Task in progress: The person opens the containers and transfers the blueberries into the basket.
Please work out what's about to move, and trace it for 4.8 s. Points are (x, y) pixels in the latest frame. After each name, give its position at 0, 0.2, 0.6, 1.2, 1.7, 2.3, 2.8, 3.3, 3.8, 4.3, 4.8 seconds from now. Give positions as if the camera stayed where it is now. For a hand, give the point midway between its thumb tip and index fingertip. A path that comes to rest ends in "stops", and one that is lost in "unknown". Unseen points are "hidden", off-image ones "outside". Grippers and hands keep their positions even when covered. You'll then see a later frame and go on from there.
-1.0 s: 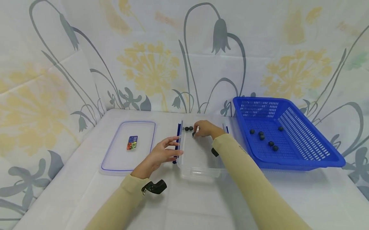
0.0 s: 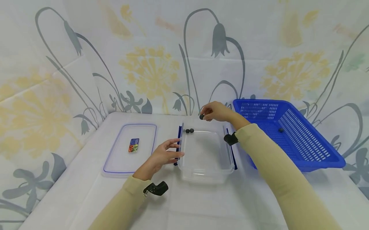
dark blueberry: (202, 117) (208, 114) (227, 115) (256, 122) (273, 131) (273, 141) stops
right hand: (204, 117) (210, 115) (229, 115) (258, 123) (274, 132) (273, 129) (254, 118) (232, 116) (211, 119) (194, 124) (196, 129)

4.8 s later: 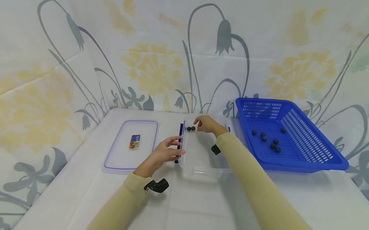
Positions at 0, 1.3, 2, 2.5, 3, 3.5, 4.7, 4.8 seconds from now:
dark blueberry: (193, 128) (198, 115) (240, 109) (262, 125) (263, 135) (265, 145) stops
right hand: (198, 127) (200, 116) (241, 110) (261, 126) unknown

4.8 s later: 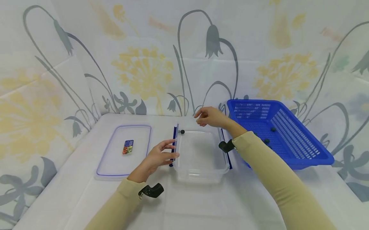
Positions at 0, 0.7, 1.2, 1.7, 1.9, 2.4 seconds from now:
dark blueberry: (183, 132) (183, 132) (184, 136) (181, 125) (190, 119) hidden
right hand: (197, 120) (187, 129) (186, 137) (185, 127) (193, 121) unknown

